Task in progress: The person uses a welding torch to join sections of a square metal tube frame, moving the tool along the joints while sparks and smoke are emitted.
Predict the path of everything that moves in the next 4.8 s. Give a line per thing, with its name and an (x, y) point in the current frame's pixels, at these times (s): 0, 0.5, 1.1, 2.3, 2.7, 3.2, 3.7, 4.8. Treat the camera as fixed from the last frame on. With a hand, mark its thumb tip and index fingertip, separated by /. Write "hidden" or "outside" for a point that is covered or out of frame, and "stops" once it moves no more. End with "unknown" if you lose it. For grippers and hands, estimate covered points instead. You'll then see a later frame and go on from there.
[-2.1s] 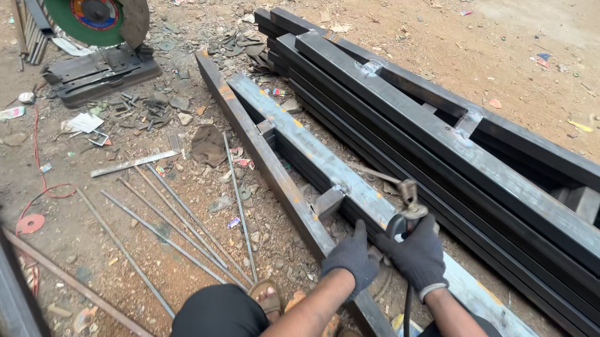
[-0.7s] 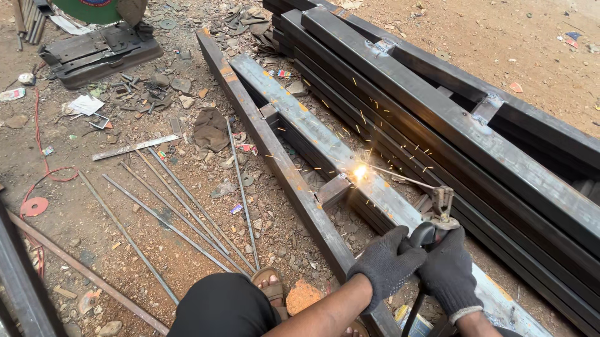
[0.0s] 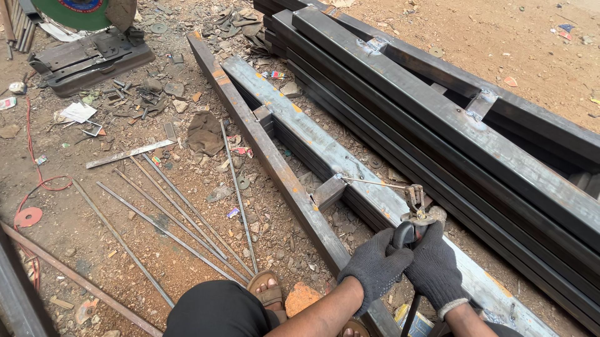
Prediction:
left hand: (412, 256)/(407, 253) (410, 255)/(407, 249) (415, 252)/(410, 245) (416, 251)/(410, 239) (414, 250)/(406, 243) (416, 252)/(409, 235) (414, 253)/(407, 240) (412, 253)/(402, 243)

